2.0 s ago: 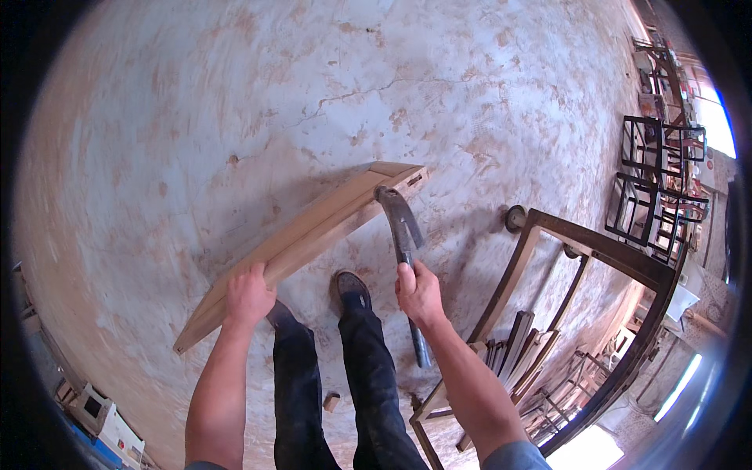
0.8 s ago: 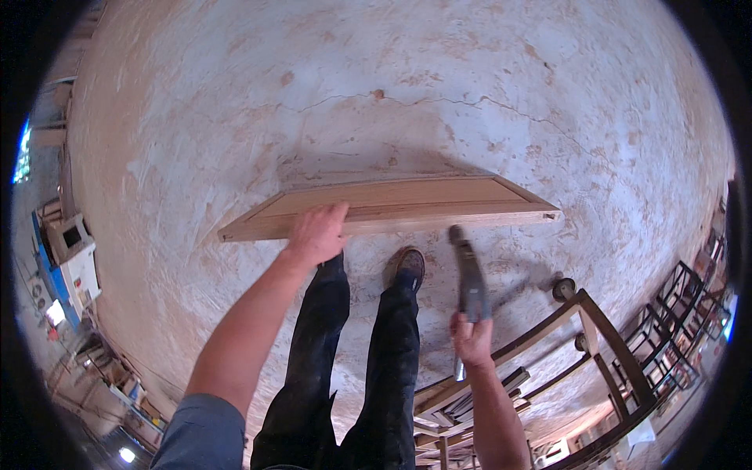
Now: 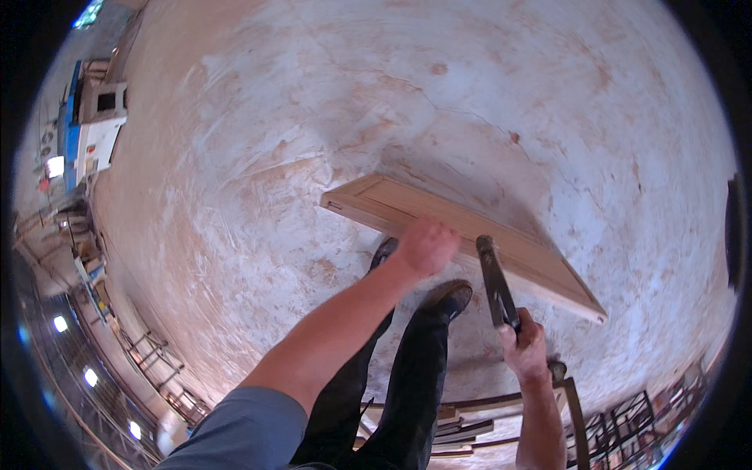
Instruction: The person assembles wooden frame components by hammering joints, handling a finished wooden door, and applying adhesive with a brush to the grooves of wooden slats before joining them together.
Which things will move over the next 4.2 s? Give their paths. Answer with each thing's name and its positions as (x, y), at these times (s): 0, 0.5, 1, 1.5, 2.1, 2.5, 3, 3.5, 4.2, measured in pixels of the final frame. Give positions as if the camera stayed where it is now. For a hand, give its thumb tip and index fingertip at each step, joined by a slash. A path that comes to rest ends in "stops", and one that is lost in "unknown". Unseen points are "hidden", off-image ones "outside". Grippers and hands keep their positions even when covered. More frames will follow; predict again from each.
framed wooden door panel: (466, 233) (425, 209) (430, 219) (434, 215) (505, 244) (530, 257) (523, 255) (488, 244) (474, 232)
black-handled claw hammer: (503, 305) (431, 231) (392, 254) (421, 241) (509, 331) (550, 358) (546, 350) (483, 332) (469, 286)
left hand: (447, 245)/(447, 242) (475, 256)/(470, 249) (473, 259)/(471, 250) (472, 260)/(471, 250) (456, 252)/(462, 233) (519, 278)/(525, 257) (516, 276)/(516, 266) (409, 230)/(415, 209) (468, 253)/(468, 242)
right hand: (500, 324)/(509, 322) (410, 247)/(439, 233) (389, 276)/(411, 247) (394, 261)/(426, 241) (514, 341)/(515, 344) (546, 361)/(535, 362) (542, 348)/(534, 350) (481, 349)/(484, 344) (476, 309)/(490, 299)

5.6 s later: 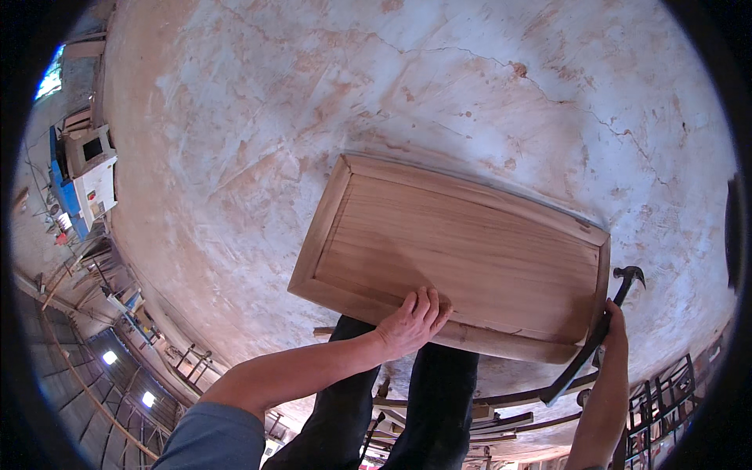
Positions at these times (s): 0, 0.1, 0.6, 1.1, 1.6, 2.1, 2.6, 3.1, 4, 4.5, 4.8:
framed wooden door panel: (458, 256) (456, 255) (471, 255) (549, 187) (508, 218) (520, 214) (571, 235) (566, 236) (492, 214) (458, 205) (428, 187)
black-handled claw hammer: (599, 333) (597, 328) (588, 319) (630, 285) (605, 291) (601, 278) (597, 382) (604, 353) (534, 365) (472, 358) (328, 281)
left hand: (431, 326)/(447, 305) (430, 326)/(448, 306) (312, 190)/(323, 198) (237, 125)/(256, 113) (264, 141)/(263, 137) (496, 309)/(546, 230) (549, 267)/(560, 245) (548, 262)/(559, 239) (395, 211)/(391, 193) (423, 222)/(418, 204) (441, 232)/(430, 218)
right hand: (608, 298)/(597, 302) (603, 295)/(590, 300) (598, 286)/(588, 294) (674, 251)/(659, 239) (651, 256)/(644, 241) (643, 264)/(634, 248) (589, 387)/(583, 381) (598, 364)/(591, 360) (523, 388)/(529, 371) (469, 386)/(492, 355) (335, 295)/(360, 260)

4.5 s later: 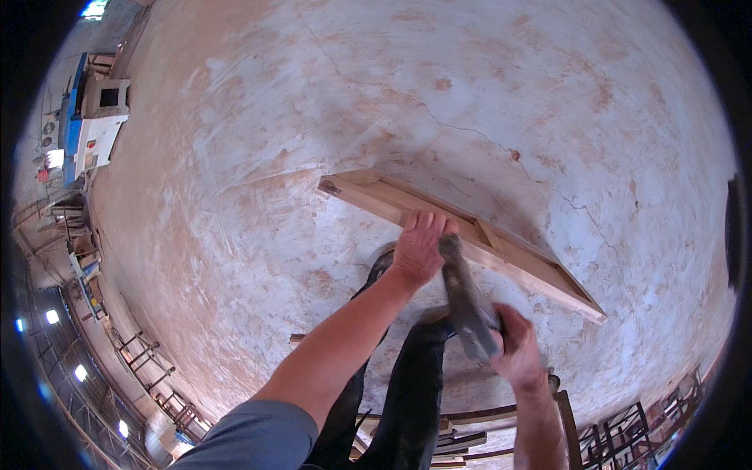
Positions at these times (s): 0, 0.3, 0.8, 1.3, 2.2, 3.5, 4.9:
framed wooden door panel: (468, 233) (451, 219) (464, 218) (489, 245) (490, 246) (493, 247) (495, 260)
black-handled claw hammer: (479, 311) (412, 251) (431, 226) (533, 360) (534, 346) (535, 347) (455, 438)
left hand: (444, 240)/(443, 228) (454, 248)/(449, 238) (453, 251)/(451, 231) (439, 251)/(443, 225) (430, 250)/(428, 225) (428, 252)/(426, 225) (418, 250)/(426, 242)
right hand: (479, 326)/(489, 312) (417, 258)/(434, 241) (409, 236)/(432, 225) (518, 356)/(521, 365) (522, 341)/(522, 351) (524, 342)/(526, 353) (455, 446)/(447, 446)

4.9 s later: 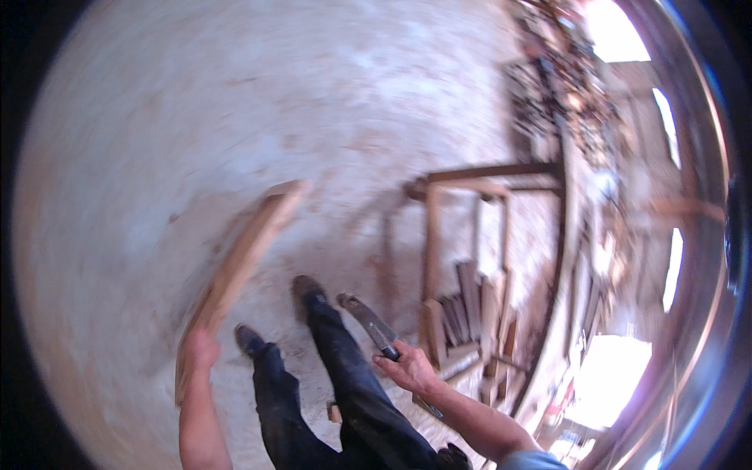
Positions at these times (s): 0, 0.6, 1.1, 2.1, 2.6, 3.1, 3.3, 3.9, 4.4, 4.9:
framed wooden door panel: (235, 268) (184, 382) outside outside (530, 464) outside outside outside outside outside
black-handled claw hammer: (385, 345) (538, 383) (541, 380) (542, 424) stops
left hand: (209, 339)/(206, 330) (177, 444)/(167, 444) outside unknown
right hand: (379, 358)/(391, 357) (529, 389)/(530, 391) (536, 376)/(539, 373) (489, 444)/(446, 456) (512, 452)/(485, 447) outside outside outside outside outside

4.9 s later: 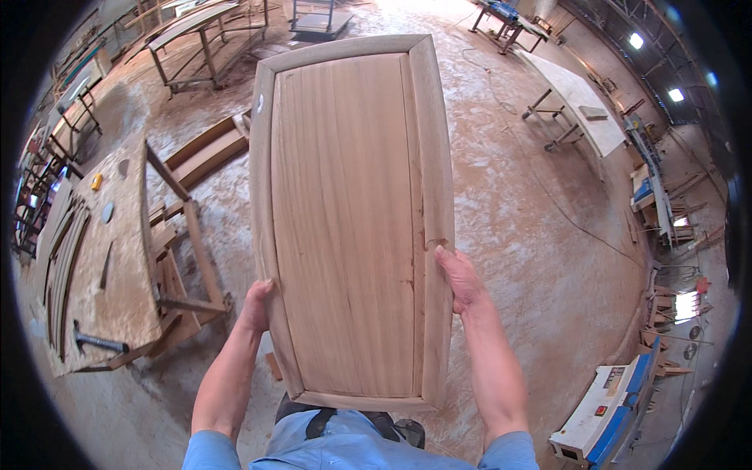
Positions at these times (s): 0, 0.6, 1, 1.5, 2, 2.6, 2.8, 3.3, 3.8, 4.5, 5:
framed wooden door panel: (350, 223) (430, 169) (440, 157) (432, 139) (413, 129) (372, 126) (366, 126) (350, 122) (324, 92) (304, 64) (287, 70)
left hand: (268, 281)/(284, 276) (449, 143)/(451, 127) (459, 145)/(457, 139) (445, 133)/(442, 131) (356, 128)/(356, 127) (377, 91)/(371, 97) (366, 87)/(361, 96) (289, 154)/(289, 161) (284, 134)/(282, 143) (270, 69)/(269, 77) (261, 74)/(259, 87)
right hand: (436, 247)/(425, 245) (481, 205)/(478, 204) (487, 189)/(485, 189) (477, 166)/(475, 165) (457, 152)/(456, 154) (422, 141)/(423, 142) (415, 138)/(416, 139) (396, 125)/(398, 129) (381, 82)/(374, 94) (351, 48)/(342, 58) (336, 62)/(332, 77)

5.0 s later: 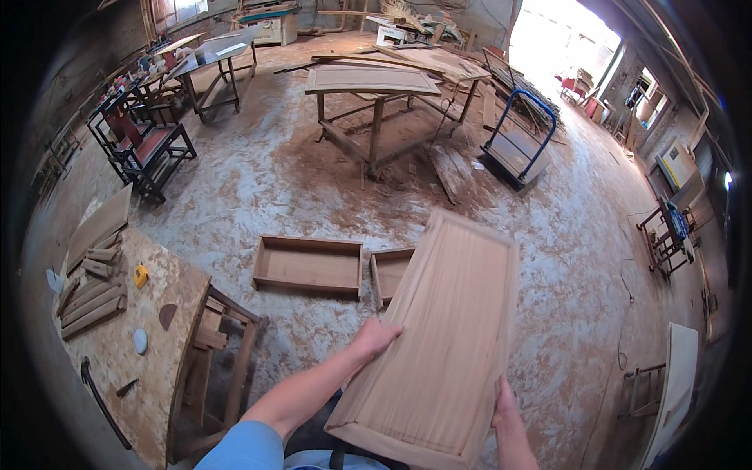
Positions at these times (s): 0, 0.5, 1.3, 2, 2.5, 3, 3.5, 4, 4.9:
framed wooden door panel: (441, 335) (390, 323) (391, 168) (346, 100) (360, 73) (369, 67) (364, 72) (364, 72) (340, 62)
left hand: (402, 329)/(391, 330) (363, 333)/(353, 340) (351, 211)/(347, 219) (315, 135)/(315, 142) (338, 114)/(336, 122) (369, 109)/(365, 117) (372, 109)/(369, 119) (378, 107)/(378, 117) (316, 215)/(324, 219)
right hand: (503, 374)/(484, 376) (459, 362)/(447, 372) (458, 237)/(447, 247) (412, 134)/(407, 154) (393, 91)/(398, 103) (405, 86)/(412, 94) (398, 81)/(404, 89) (399, 77)/(406, 78) (339, 160)/(340, 162)

